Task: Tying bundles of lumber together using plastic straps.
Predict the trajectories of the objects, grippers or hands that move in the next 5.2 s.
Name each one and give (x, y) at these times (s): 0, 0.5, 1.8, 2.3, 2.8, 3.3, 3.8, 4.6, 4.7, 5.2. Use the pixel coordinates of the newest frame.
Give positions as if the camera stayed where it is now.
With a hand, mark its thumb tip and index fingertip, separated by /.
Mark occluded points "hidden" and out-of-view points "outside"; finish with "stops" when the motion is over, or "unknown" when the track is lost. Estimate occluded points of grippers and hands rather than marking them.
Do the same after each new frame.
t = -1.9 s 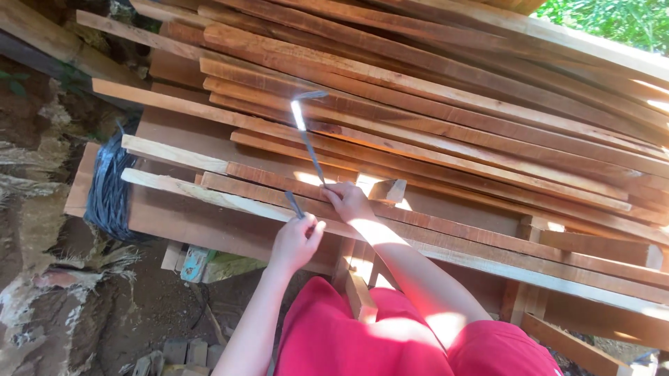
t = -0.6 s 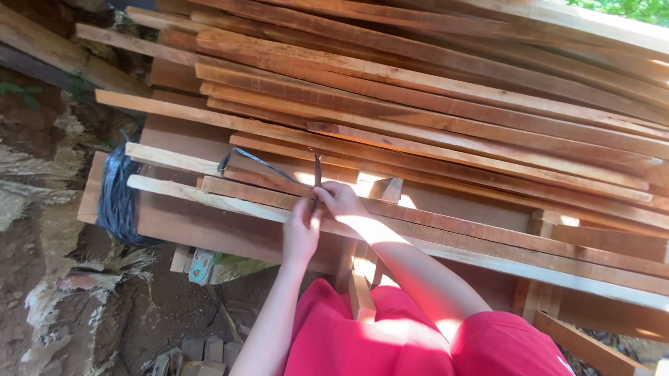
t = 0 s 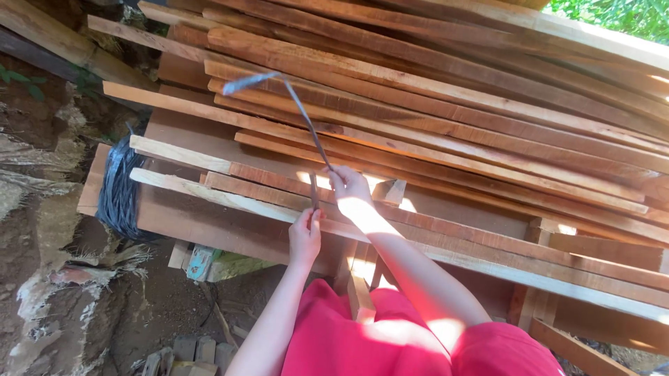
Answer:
black plastic strap: (324, 167) (302, 184) (318, 190) (315, 190) (324, 182) (316, 199) (318, 192) stops
left hand: (318, 213)/(324, 214) (324, 211)/(329, 209) (317, 180)/(304, 164) (328, 192)/(328, 195) (321, 228)/(328, 228) (329, 173)/(325, 174) (318, 205)/(321, 208) (323, 194)/(322, 193) (325, 195)/(322, 195) (323, 188)/(321, 188)
right hand: (331, 175)/(325, 173) (308, 192)/(306, 191) (322, 197)/(322, 204) (325, 191)/(321, 196) (327, 185)/(324, 180) (323, 196)/(320, 194) (324, 185)/(324, 195) (325, 196)/(330, 191) (330, 201)/(324, 186) (326, 203)/(323, 195)

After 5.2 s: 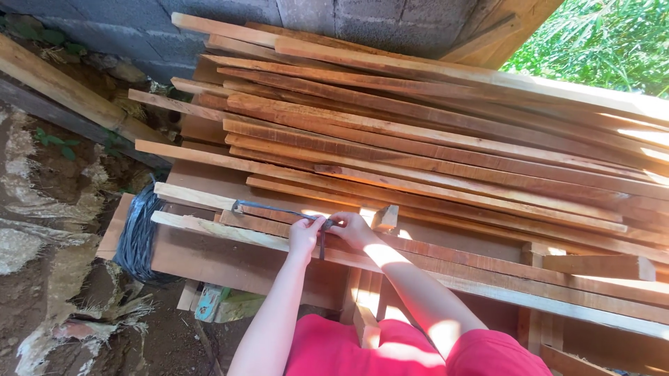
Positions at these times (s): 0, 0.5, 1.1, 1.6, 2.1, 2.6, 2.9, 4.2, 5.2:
black plastic strap: (321, 222) (322, 221) (318, 229) (322, 220) (334, 217) (333, 221) (333, 227) (328, 227) (328, 224)
left hand: (325, 217)/(323, 218) (313, 215)/(322, 217) (324, 235)/(332, 250) (311, 206)/(321, 221) (339, 232)/(342, 245) (334, 242)/(338, 247) (340, 244)/(345, 249) (339, 238)/(336, 254) (334, 240)/(337, 253)
right hand: (328, 231)/(325, 224) (328, 220)/(320, 218) (333, 211)/(333, 218) (335, 215)/(332, 220) (331, 212)/(334, 210) (330, 206)/(330, 209) (335, 205)/(331, 204) (332, 205)/(333, 205) (331, 215)/(332, 223)

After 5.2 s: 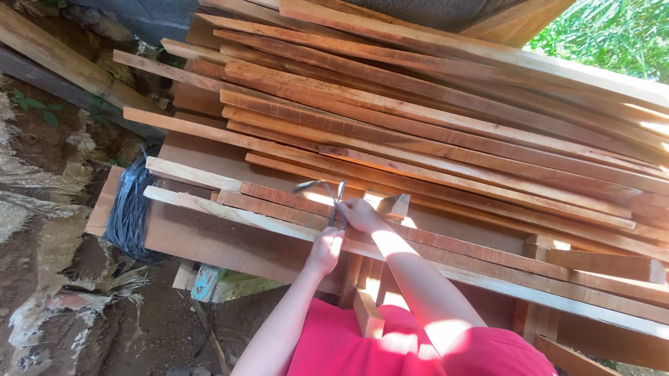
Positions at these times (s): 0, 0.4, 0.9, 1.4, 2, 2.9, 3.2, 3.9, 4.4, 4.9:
black plastic strap: (336, 213) (336, 215) (337, 219) (334, 205) (330, 194) (339, 199) (346, 202) (336, 194) (325, 206) (326, 199)
left hand: (342, 232)/(344, 244) (343, 235)/(345, 249) (346, 235)/(349, 248) (330, 175)/(334, 184) (334, 210)/(332, 213) (348, 221)/(341, 228) (347, 221)/(343, 224) (349, 222)/(348, 225) (320, 201)/(328, 210) (327, 201)/(330, 216)
right hand: (339, 204)/(339, 211) (335, 207)/(332, 204) (328, 201)/(338, 202) (337, 209)/(344, 206) (334, 201)/(333, 204) (332, 200)/(334, 195) (334, 203)/(334, 209) (333, 195)/(335, 201) (334, 199)/(330, 205) (328, 207)/(330, 207)

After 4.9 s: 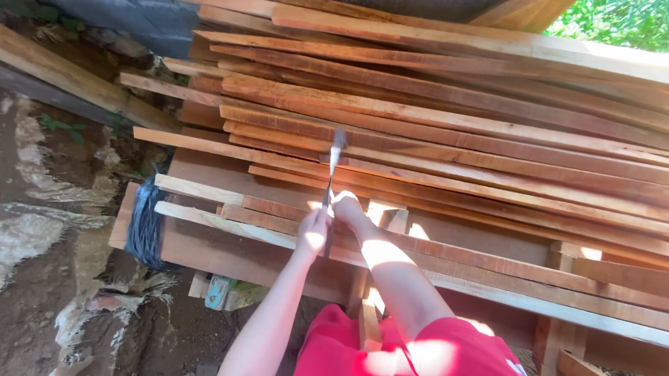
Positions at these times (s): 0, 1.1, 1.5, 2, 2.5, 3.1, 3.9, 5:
left hand: (326, 213)/(330, 228) (327, 195)/(327, 199) (329, 215)/(328, 215) (333, 205)/(334, 208) (333, 207)/(333, 208) (339, 209)/(335, 207) (334, 208)/(333, 210) (333, 209)/(332, 213)
right hand: (331, 217)/(333, 216) (331, 205)/(330, 213) (333, 200)/(331, 211) (334, 200)/(332, 212) (335, 197)/(335, 210) (334, 197)/(332, 211) (337, 210)/(333, 208) (338, 215)/(343, 216)

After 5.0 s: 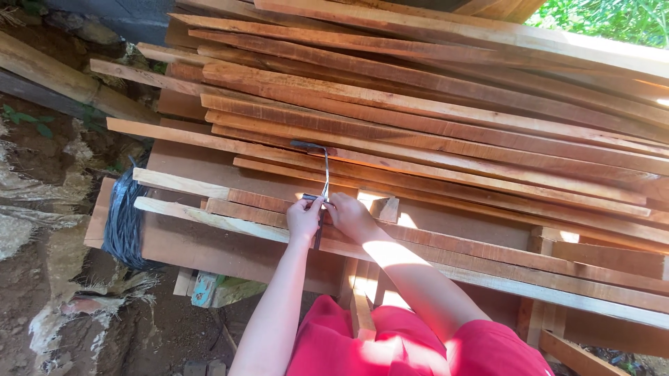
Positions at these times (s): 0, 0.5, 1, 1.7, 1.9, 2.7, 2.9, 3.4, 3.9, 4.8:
left hand: (321, 201)/(319, 205) (317, 189)/(314, 189) (316, 182)/(322, 189) (304, 173)/(310, 178) (318, 176)/(321, 183) (332, 205)/(328, 207) (333, 208)/(327, 211) (332, 204)/(331, 205) (331, 203)/(329, 204) (323, 202)/(327, 199)
right hand: (326, 207)/(331, 208) (329, 227)/(335, 226) (335, 209)/(334, 213) (325, 219)/(325, 229) (329, 217)/(330, 218) (327, 191)/(321, 198) (333, 191)/(326, 196) (329, 187)/(321, 194) (325, 182)/(326, 190) (329, 210)/(339, 197)

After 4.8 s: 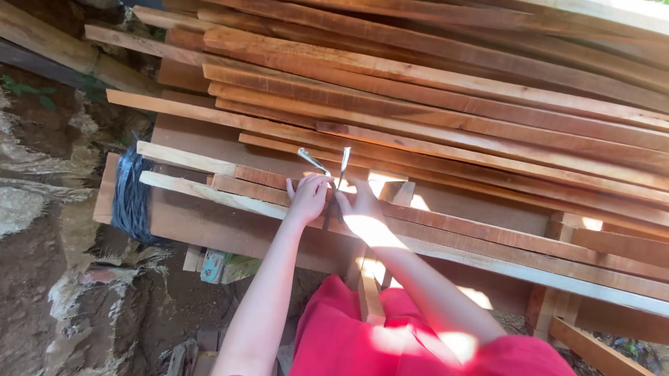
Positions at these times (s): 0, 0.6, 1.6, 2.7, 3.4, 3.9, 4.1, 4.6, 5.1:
coil of black plastic strapping: (132, 193) (132, 193) (132, 193) (132, 193) (132, 193) (132, 193) (132, 193) (135, 189) (119, 186)
left hand: (326, 185)/(331, 182) (332, 178)/(333, 183) (335, 215)/(320, 192) (287, 193)/(278, 211) (276, 202)/(286, 198) (277, 202)/(289, 206) (250, 218)/(254, 220) (125, 213)/(117, 211) (123, 210)/(120, 211)
right hand: (333, 193)/(343, 180) (329, 205)/(337, 203) (333, 234)/(346, 199) (339, 242)/(342, 190) (337, 244)/(343, 190) (334, 243)/(336, 185) (334, 224)/(335, 186) (156, 231)/(162, 213) (138, 222)/(152, 210)

